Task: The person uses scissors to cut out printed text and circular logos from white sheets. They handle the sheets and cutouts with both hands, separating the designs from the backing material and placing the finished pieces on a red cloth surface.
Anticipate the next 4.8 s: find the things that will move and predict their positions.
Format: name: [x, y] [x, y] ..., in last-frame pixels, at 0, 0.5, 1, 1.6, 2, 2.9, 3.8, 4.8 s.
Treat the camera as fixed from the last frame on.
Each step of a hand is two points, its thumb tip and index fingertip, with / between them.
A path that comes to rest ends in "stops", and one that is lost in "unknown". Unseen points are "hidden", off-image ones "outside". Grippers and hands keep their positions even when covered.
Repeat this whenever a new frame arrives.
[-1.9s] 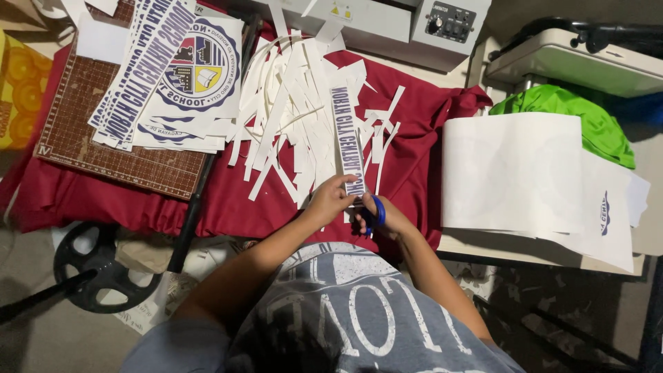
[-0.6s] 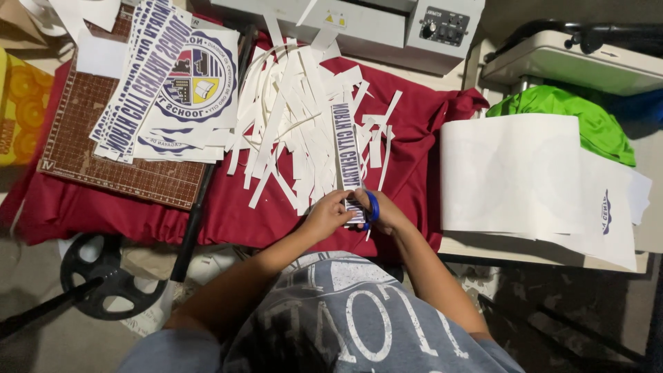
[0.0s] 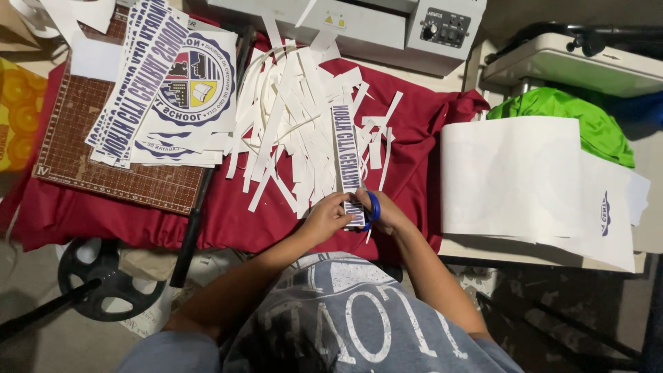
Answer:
blue-handled scissors: [371, 204] [370, 197] [371, 191] [369, 187] [369, 185] [371, 163] [371, 172] [517, 237]
paper strip with school name text: [347, 164] [347, 166] [346, 169] [345, 168] [344, 172] [256, 111] [160, 54] [248, 83]
left hand: [354, 218]/[354, 198] [355, 220]/[357, 203] [353, 223]/[357, 205] [352, 223]/[355, 205] [350, 225]/[354, 208] [266, 125]/[272, 125] [194, 111]/[168, 84] [445, 211]/[463, 193]
right hand: [361, 188]/[348, 203] [359, 185]/[351, 200] [360, 178]/[352, 195] [358, 175]/[353, 191] [358, 173]/[352, 190] [365, 160]/[360, 174] [363, 172]/[360, 190] [500, 216]/[503, 224]

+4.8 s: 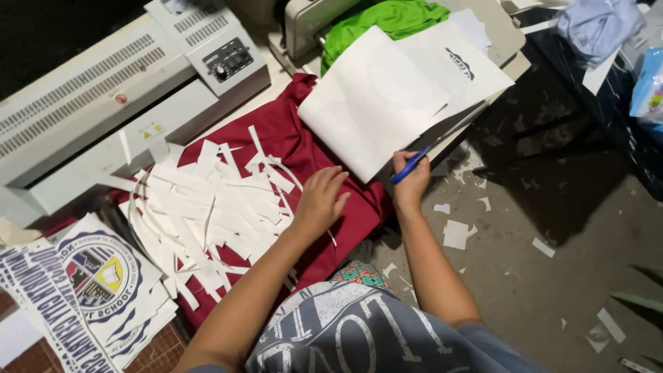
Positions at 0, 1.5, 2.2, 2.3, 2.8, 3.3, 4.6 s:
blue-handled scissors: [423, 155] [352, 149] [482, 89] [484, 89] [507, 80] [368, 117] [309, 151]
long white sheet of circular logos: [378, 102] [384, 104] [334, 131] [337, 127] [341, 126] [335, 118] [316, 135]
left hand: [347, 194]/[344, 172] [327, 150]/[286, 127] [242, 196]/[219, 182] [248, 196]/[225, 179] [256, 207]/[237, 187] [330, 180]/[301, 152] [271, 186]/[284, 175]
right hand: [397, 153]/[405, 156] [344, 171]/[346, 162] [456, 104]/[467, 107] [457, 101]/[469, 103] [469, 93]/[484, 90] [338, 146]/[348, 138] [296, 183]/[299, 155]

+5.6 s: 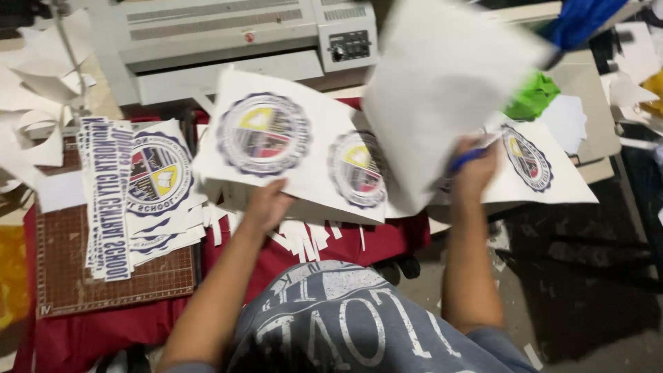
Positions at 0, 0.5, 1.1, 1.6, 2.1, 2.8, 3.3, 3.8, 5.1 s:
blue-handled scissors: [480, 151] [588, 191] [356, 176] [352, 176] [326, 177] [372, 168] [624, 140] [534, 165] [610, 187]
long white sheet of circular logos: [378, 150] [357, 147] [345, 142] [333, 137] [329, 150] [333, 151] [351, 160] [345, 164] [346, 169]
left hand: [284, 180]/[295, 171] [172, 158]/[180, 140] [325, 197]/[315, 187] [242, 158]/[266, 139] [308, 202]/[304, 196] [274, 191]/[283, 180] [279, 193]/[286, 180] [291, 194]/[300, 184] [299, 195]/[309, 184]
right hand: [469, 137]/[477, 138] [576, 175]/[586, 180] [344, 193]/[350, 183] [330, 194]/[347, 174] [313, 198]/[330, 185] [374, 188]/[374, 174] [585, 147]/[600, 143] [507, 180]/[540, 152] [599, 175]/[597, 175]

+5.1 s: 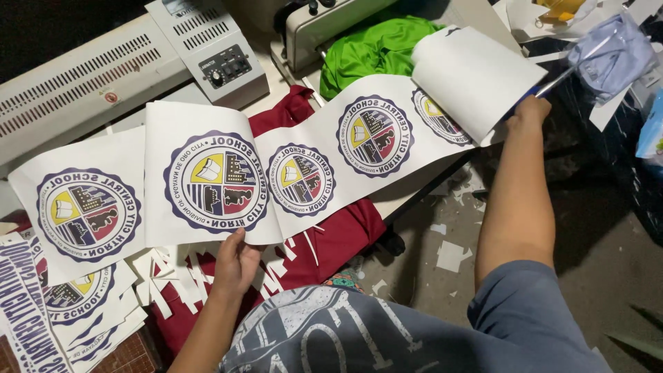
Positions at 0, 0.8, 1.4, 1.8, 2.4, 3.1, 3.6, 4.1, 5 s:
blue-handled scissors: [541, 91] [469, 131] hidden hidden [498, 103] [387, 143] [440, 120] [497, 94] [279, 247]
long white sheet of circular logos: [285, 178] [290, 179] [297, 153] [318, 124] [309, 146] [291, 132] [318, 116] [334, 106] [302, 119]
left hand: [241, 228]/[249, 211] [167, 236]/[173, 205] [94, 253]/[92, 200] [257, 205]/[254, 191] [307, 198]/[313, 195] [301, 188]/[315, 175] [293, 233]/[298, 226] [208, 246]/[216, 245] [241, 216]/[246, 213]
right hand: [527, 84]/[526, 84] [457, 146]/[456, 135] unknown

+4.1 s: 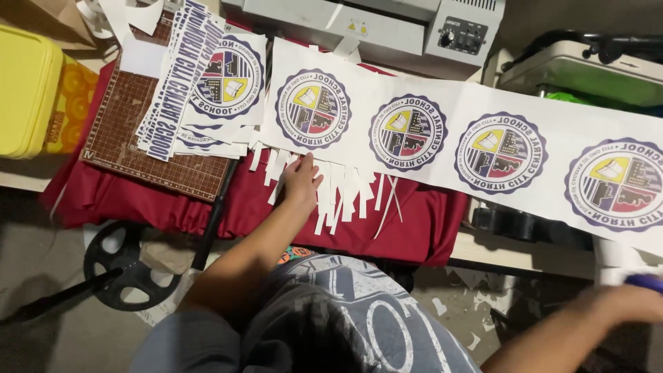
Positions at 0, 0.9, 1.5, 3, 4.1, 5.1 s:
blue-handled scissors: [644, 282] [367, 213] [367, 209] [369, 195] [376, 182] [418, 152]
long white sheet of circular logos: [477, 148] [485, 143] [494, 147] [477, 150] [529, 164] [529, 164]
square cutout with one circular logo: hidden hidden hidden [323, 128] [329, 136] [350, 157]
left hand: [310, 155]/[307, 157] [352, 158]/[354, 159] [354, 163]/[357, 161] [349, 177]/[353, 172] [352, 187]/[358, 186] [342, 209]/[345, 197]
right hand: [648, 253]/[642, 247] [371, 221]/[350, 234] [362, 215]/[358, 232] [363, 187]/[354, 205] [369, 171]/[361, 186] [410, 147]/[389, 149]

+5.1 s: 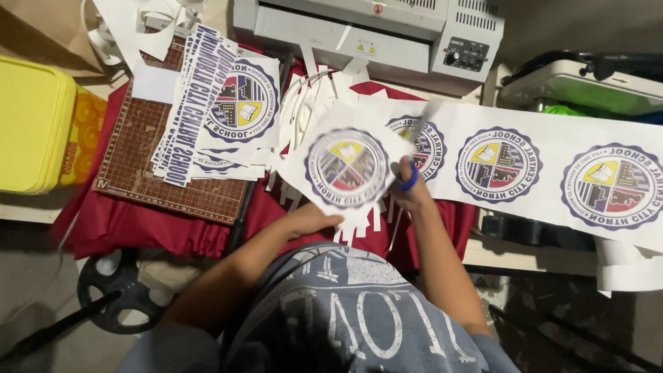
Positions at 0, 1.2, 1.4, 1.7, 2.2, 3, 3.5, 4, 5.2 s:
blue-handled scissors: [411, 161] [403, 195] [384, 219] [385, 207] [381, 204] [389, 209] [398, 214] [401, 211] [422, 186]
square cutout with one circular logo: [347, 168] [322, 140] [310, 113] [321, 112] [326, 111] [339, 138] [348, 153] [350, 164] [325, 139]
left hand: [341, 218]/[344, 207] [284, 155]/[286, 154] [268, 131]/[271, 131] [274, 125]/[276, 119] [278, 123]/[282, 118] [294, 140]/[299, 135] [302, 150]/[309, 145] [307, 157]/[314, 157] [300, 146]/[300, 149]
right hand: [403, 156]/[383, 158] [397, 207]/[388, 208] [394, 240]/[372, 231] [393, 234]/[369, 222] [373, 224]/[369, 225] [387, 218]/[372, 218] [377, 206]/[373, 216] [380, 202]/[374, 193] [400, 189]/[408, 187]

